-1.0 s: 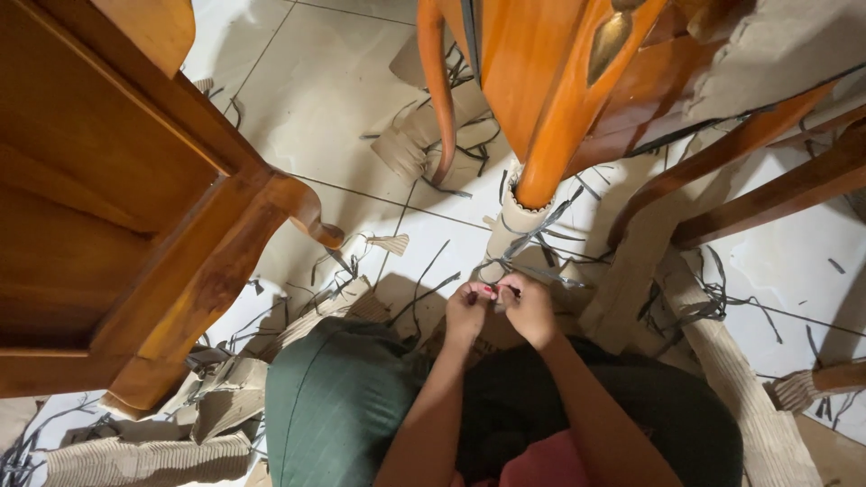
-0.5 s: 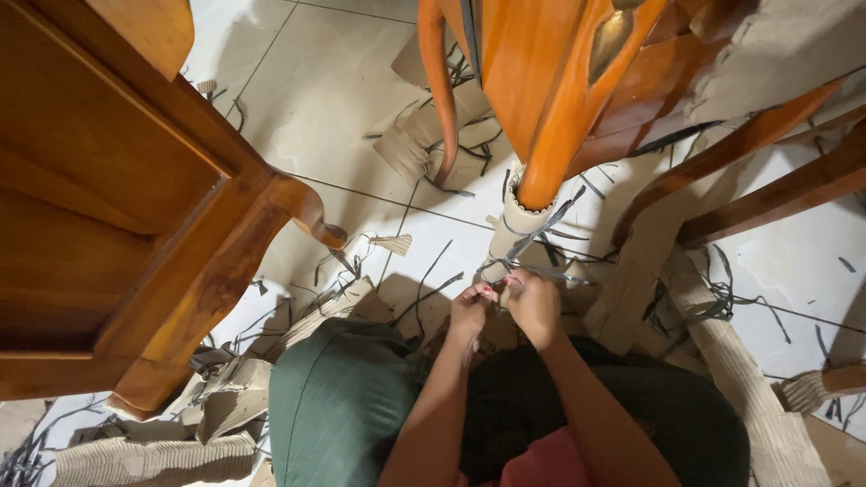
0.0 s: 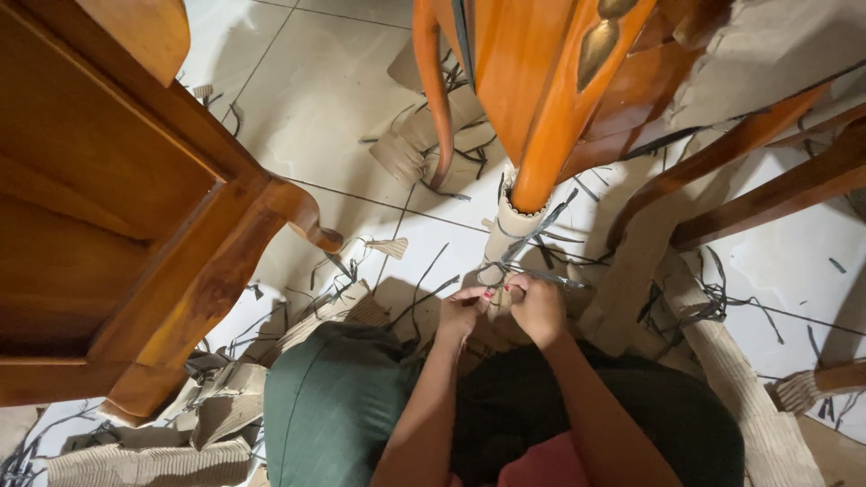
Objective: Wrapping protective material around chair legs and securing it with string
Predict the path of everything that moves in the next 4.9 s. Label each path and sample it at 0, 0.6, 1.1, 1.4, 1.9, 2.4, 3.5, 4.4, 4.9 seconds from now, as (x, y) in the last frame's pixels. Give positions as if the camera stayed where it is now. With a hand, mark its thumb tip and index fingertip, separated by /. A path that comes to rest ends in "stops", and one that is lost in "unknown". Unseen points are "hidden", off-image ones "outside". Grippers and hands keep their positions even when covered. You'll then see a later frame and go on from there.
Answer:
left hand: (494, 291)/(488, 287) (499, 288)/(493, 287) (497, 291)/(492, 290) (495, 294)/(489, 288) (496, 298)/(489, 288) (494, 299)/(488, 289) (492, 297)/(486, 291) (472, 282)/(475, 280) (463, 274)/(469, 273)
right hand: (510, 288)/(506, 287) (499, 297)/(496, 310) (499, 286)/(498, 298) (500, 294)/(502, 289) (494, 292)/(497, 286) (493, 292)/(499, 283) (499, 295)/(493, 287) (508, 292)/(503, 289) (508, 292)/(502, 293)

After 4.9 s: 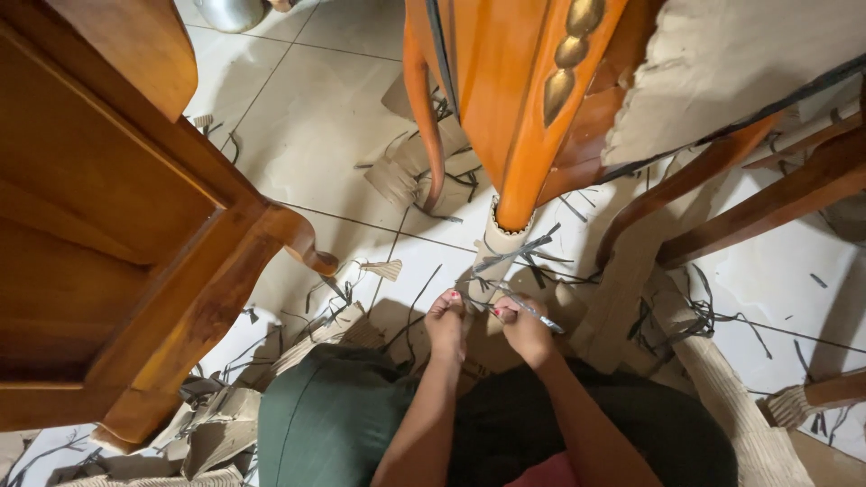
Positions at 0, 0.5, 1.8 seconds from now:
left hand: (455, 292)/(461, 291) (451, 291)/(454, 288) (507, 295)/(498, 259)
right hand: (499, 309)/(493, 310) (498, 307)/(494, 308) (492, 277)/(481, 269)

